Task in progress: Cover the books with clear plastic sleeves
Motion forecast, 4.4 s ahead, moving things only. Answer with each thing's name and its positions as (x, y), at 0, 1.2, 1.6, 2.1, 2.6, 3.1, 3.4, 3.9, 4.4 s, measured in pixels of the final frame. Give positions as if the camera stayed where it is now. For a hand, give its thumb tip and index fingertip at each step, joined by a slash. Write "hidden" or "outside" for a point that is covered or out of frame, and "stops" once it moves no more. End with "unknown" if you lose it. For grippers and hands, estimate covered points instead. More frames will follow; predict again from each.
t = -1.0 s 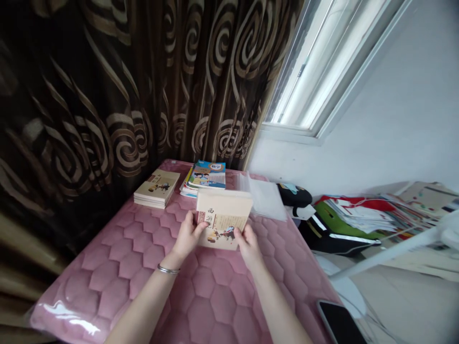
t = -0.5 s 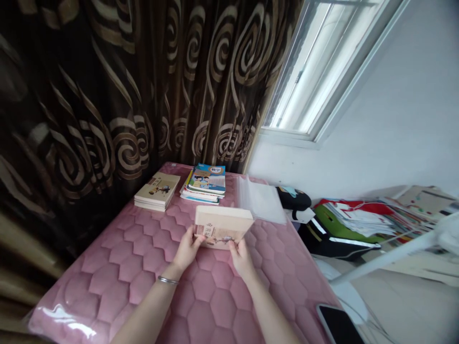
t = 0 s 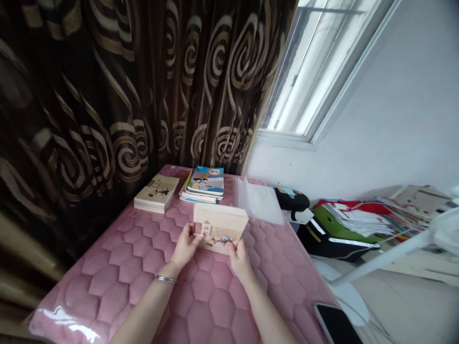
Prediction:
bunch of beige illustrated books: (219, 228) (212, 235) (206, 237) (174, 202) (160, 187) stops
left hand: (204, 233)/(199, 228) (202, 217)/(201, 225) (198, 233)/(195, 235) (158, 204)/(158, 203) (140, 198)/(140, 189) (140, 203)/(141, 194) (139, 200)/(140, 194) (138, 200)/(140, 194) (159, 228)/(162, 221)
right hand: (229, 240)/(230, 233) (223, 225)/(225, 231) (219, 235)/(216, 237) (185, 208)/(186, 207) (168, 188)/(167, 191) (166, 191)/(166, 197) (166, 193)/(167, 198) (166, 193)/(167, 198) (182, 222)/(180, 222)

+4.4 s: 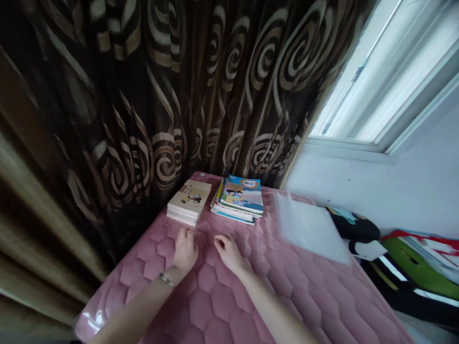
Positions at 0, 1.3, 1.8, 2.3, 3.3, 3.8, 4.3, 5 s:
clear plastic book sleeve: hidden (311, 223) hidden hidden (249, 294) (256, 297) (234, 290) (240, 317)
left hand: (192, 242)/(194, 234) (214, 251)/(216, 244) (214, 251)/(217, 245) (214, 251)/(216, 244) (212, 251)/(218, 248) (266, 282)/(262, 285) (204, 259)/(195, 259) (193, 261)/(193, 250)
right hand: (216, 239)/(213, 238) (306, 233)/(300, 229) unknown

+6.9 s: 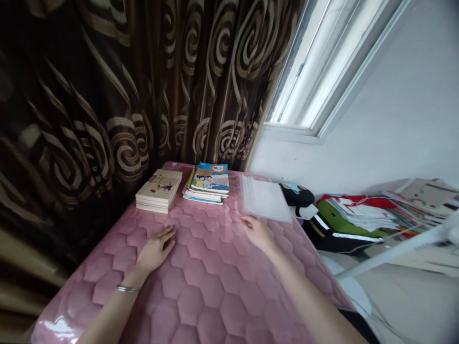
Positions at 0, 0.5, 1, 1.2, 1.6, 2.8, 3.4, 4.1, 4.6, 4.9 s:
blue math textbook: (211, 177) (210, 178) (212, 185) (212, 185) (214, 187) (254, 261) (253, 269) stops
left hand: (173, 240)/(176, 231) (173, 240)/(177, 232) (172, 241)/(176, 233) (172, 241)/(177, 233) (171, 240)/(176, 234) (219, 272)/(222, 269) (217, 282)/(217, 274) (213, 282)/(215, 270) (214, 281)/(215, 269) (212, 283)/(216, 272)
right hand: (239, 220)/(239, 222) (227, 186)/(226, 190) (230, 194)/(228, 198) (227, 192)/(227, 196) (228, 193)/(231, 199) (282, 288)/(279, 289) (283, 292)/(281, 297) (280, 291)/(276, 285) (282, 294)/(276, 289) (283, 297)/(278, 294)

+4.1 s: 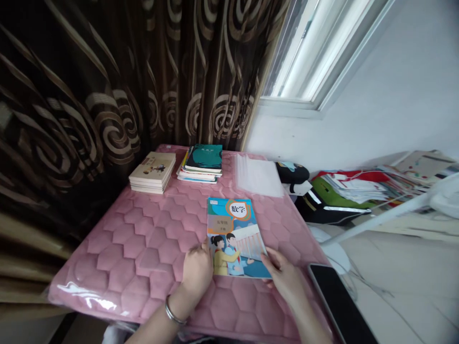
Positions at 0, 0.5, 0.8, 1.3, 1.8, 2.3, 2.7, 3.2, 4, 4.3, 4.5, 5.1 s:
left hand: (205, 250)/(207, 240) (205, 249)/(207, 239) (204, 250)/(208, 242) (205, 250)/(208, 244) (205, 249)/(208, 246) (223, 253)/(224, 237) (233, 257)/(230, 236) (235, 258)/(230, 236) (235, 262)/(231, 238) stops
right hand: (263, 253)/(262, 250) (265, 256)/(261, 253) (266, 258)/(262, 256) (266, 259)/(263, 257) (267, 259)/(263, 256) (263, 254)/(260, 252) (240, 249)/(236, 233) (244, 247)/(243, 232) (257, 228)/(254, 233) stops

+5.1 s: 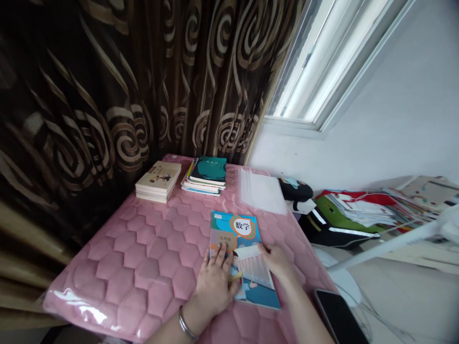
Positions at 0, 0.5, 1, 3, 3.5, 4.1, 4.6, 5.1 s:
clear plastic book sleeve: (199, 253) (199, 253) (199, 253) (218, 218) (218, 214) (210, 217) stops
blue math textbook: (240, 255) (240, 255) (239, 255) hidden (210, 265) stops
left hand: (238, 282)/(233, 252) (240, 282)/(234, 252) (240, 283)/(233, 252) (211, 185)/(213, 185) (209, 185)/(213, 184) (210, 205)/(212, 198) (201, 248)/(204, 231) (201, 246)/(203, 231)

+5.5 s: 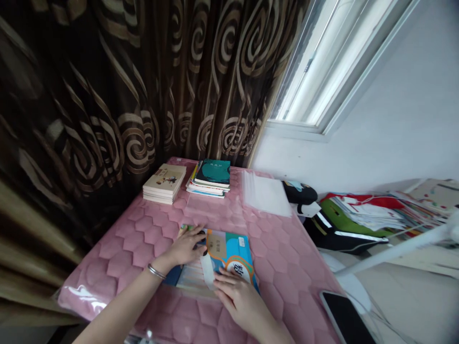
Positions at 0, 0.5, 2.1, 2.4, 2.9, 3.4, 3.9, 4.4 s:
blue math textbook: (213, 260) (213, 267) (219, 284) (222, 281) (218, 279) (217, 276) (216, 272) (216, 270)
left hand: (205, 248)/(208, 237) (195, 253)/(192, 257) (234, 330)/(243, 317) (202, 258)/(208, 253) unknown
right hand: (218, 292)/(208, 286) (225, 257)/(224, 263) (211, 267)/(203, 240) (215, 256)/(209, 229) (195, 257)/(199, 233) (197, 255)/(198, 229) (194, 253)/(195, 228) (193, 252)/(193, 229)

